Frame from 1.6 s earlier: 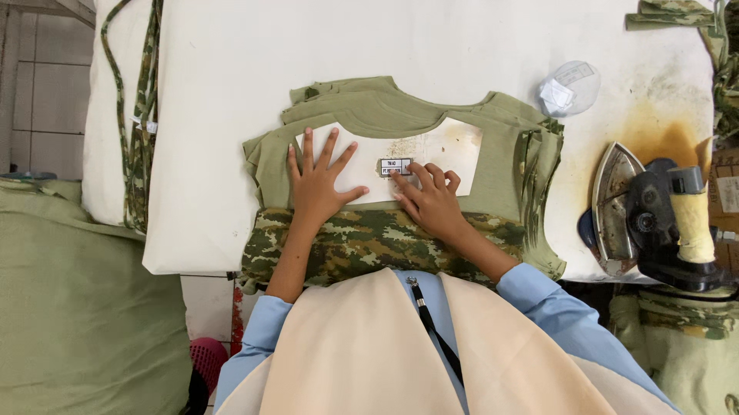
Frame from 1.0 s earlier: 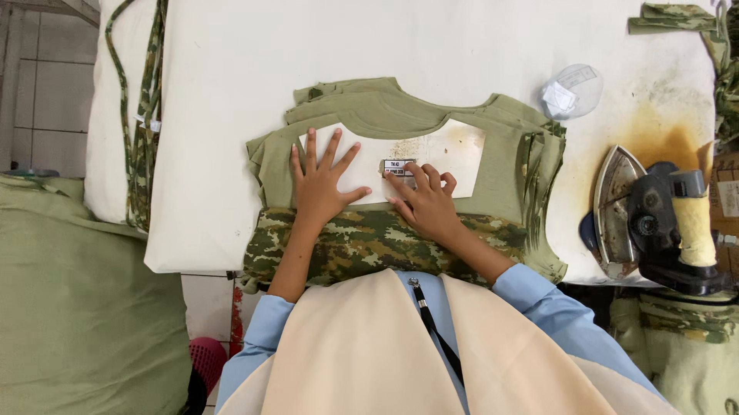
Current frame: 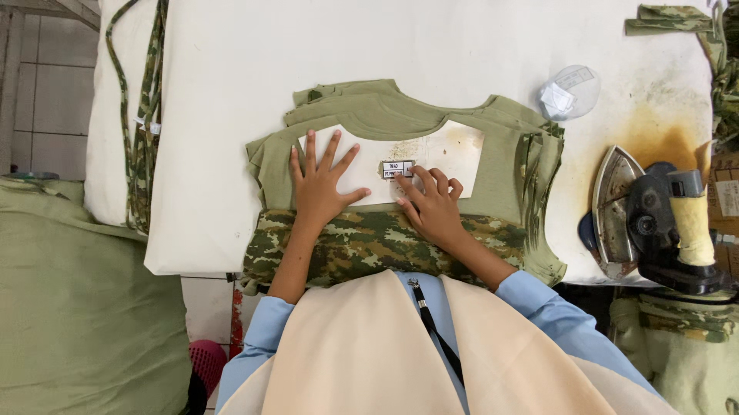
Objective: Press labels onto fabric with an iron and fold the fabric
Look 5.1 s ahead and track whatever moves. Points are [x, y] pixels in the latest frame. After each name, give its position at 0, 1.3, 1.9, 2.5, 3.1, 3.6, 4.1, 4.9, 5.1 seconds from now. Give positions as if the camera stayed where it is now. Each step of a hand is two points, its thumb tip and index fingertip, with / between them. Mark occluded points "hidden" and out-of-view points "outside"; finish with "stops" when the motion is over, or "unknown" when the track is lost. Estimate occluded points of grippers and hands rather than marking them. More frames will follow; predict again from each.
steam iron: [652, 221] [628, 216] [433, 173] [449, 169] [649, 220] stops
white template with a cut-out window: [391, 166] [391, 166] [391, 166] [391, 166] [389, 166] [202, 97] [224, 100] stops
green and camouflage shirt panel: [381, 243] [381, 243] [381, 243] [381, 243] [381, 243] [381, 243] [388, 247] [395, 237] [406, 174]
right hand: [399, 199]/[396, 176] [630, 187]/[657, 181] [412, 190]/[424, 157] [433, 176]/[447, 149] [664, 177]/[683, 183] [511, 235]/[511, 232] [450, 269]/[454, 268] [534, 244]/[529, 223] [552, 167]/[547, 159]

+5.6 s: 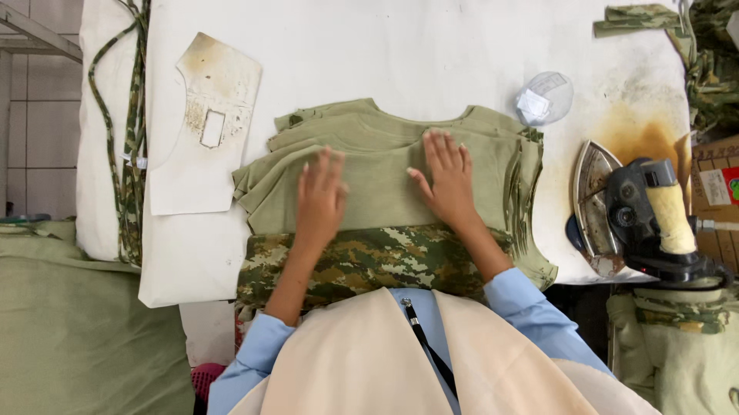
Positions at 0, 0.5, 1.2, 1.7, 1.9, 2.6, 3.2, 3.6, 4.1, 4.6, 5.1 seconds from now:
white template with a cut-out window: [208, 130] [208, 130] [193, 127] [374, 201] [376, 195] [379, 187] stops
left hand: [343, 182]/[342, 153] [268, 175]/[264, 163] [188, 132]/[158, 115] [385, 195]/[386, 165] [393, 193]/[385, 160] [358, 230]/[337, 164] [357, 227]/[335, 164] [356, 225]/[337, 163] [355, 226]/[337, 162] [356, 210]/[339, 161] [358, 211]/[339, 161]
right hand: [408, 170]/[426, 136] [460, 160]/[472, 134] [464, 157]/[462, 147] [424, 177]/[439, 139] [412, 183]/[428, 148] [418, 169]/[434, 140] [415, 171]/[433, 140] [416, 171]/[434, 140] [417, 170]/[435, 139] [419, 173]/[437, 149] [536, 113]/[542, 101]

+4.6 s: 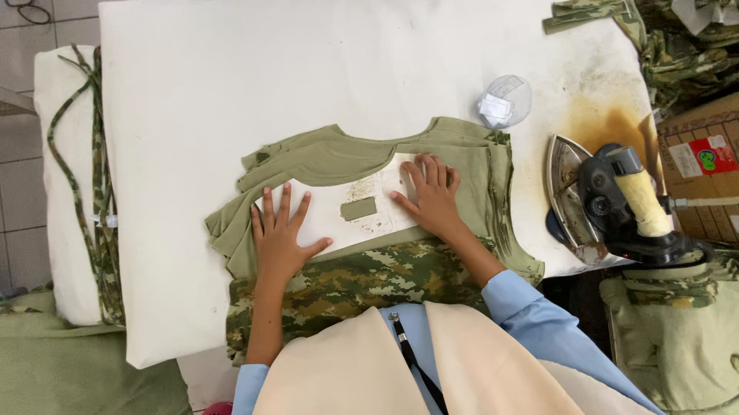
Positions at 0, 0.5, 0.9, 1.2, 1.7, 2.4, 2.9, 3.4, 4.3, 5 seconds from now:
steam iron: [608, 204] [608, 204] [608, 204] [608, 204] [608, 204] [608, 204] [608, 204] [608, 204] [611, 203] [415, 206]
small white size label: hidden hidden [507, 99] [379, 180] [357, 202] [359, 208] stops
right hand: [390, 194]/[405, 167] [499, 115]/[502, 103] [505, 98]/[506, 96] [388, 179]/[388, 182] [374, 218]/[361, 208] [372, 226]/[359, 215] [369, 228]/[359, 215] [370, 229]/[360, 215] [617, 166]/[648, 174] [407, 217]/[423, 179]

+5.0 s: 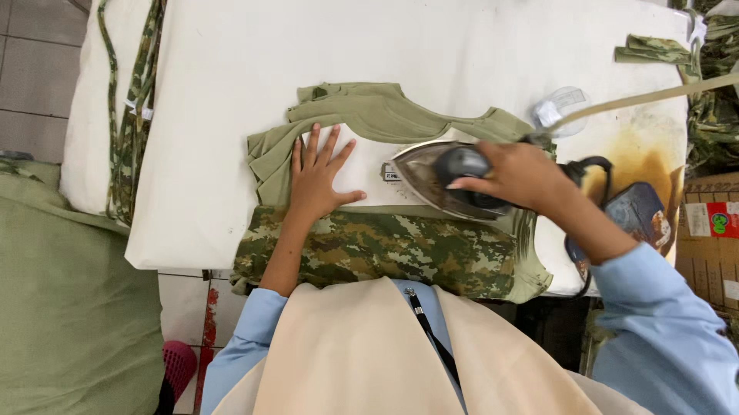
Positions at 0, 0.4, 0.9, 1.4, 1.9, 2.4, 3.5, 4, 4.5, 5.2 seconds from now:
steam iron: [464, 181] [437, 179] [549, 198] [629, 239] [639, 240] stops
white template with a cut-out window: [379, 169] [379, 169] [393, 171] [388, 164] [184, 121] [212, 137] [212, 137] [209, 131] [195, 76] [402, 172]
green and camouflage shirt panel: [379, 247] [379, 247] [379, 247] [379, 247] [378, 249] [390, 251] [410, 175] stops
left hand: [369, 195]/[354, 141] [359, 180]/[329, 130] [335, 168]/[319, 143] [326, 151]/[298, 126] [112, 174]/[72, 185] [417, 274]/[420, 253] [380, 174]/[376, 147] [238, 119]/[205, 107] [200, 69]/[173, 42] [376, 208]/[366, 143]
right hand: [457, 188]/[480, 157] [421, 187]/[438, 160] [560, 165]/[573, 159] [644, 203]/[659, 209] [450, 292]/[455, 272] [461, 263]/[466, 271] [437, 159]/[455, 131] [476, 172]/[498, 143] [562, 153]/[594, 133] [426, 177]/[456, 141]

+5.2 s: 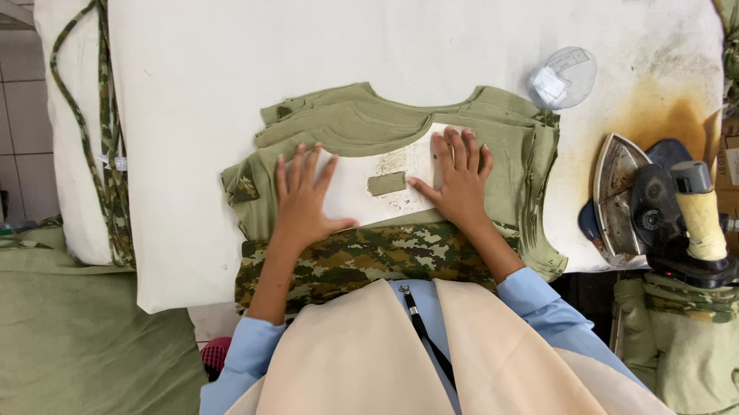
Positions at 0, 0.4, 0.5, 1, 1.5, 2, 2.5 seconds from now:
left hand: [359, 225]/[337, 159] [347, 232]/[319, 163] [347, 227]/[318, 161] [344, 227]/[319, 162] [345, 226]/[320, 160] [351, 211]/[331, 159] [350, 212]/[329, 158]
right hand: [409, 182]/[436, 137] [407, 182]/[434, 138] [406, 183]/[433, 138] [409, 185]/[434, 141] [407, 186]/[433, 139] [524, 90]/[522, 83] [562, 74]/[565, 75]

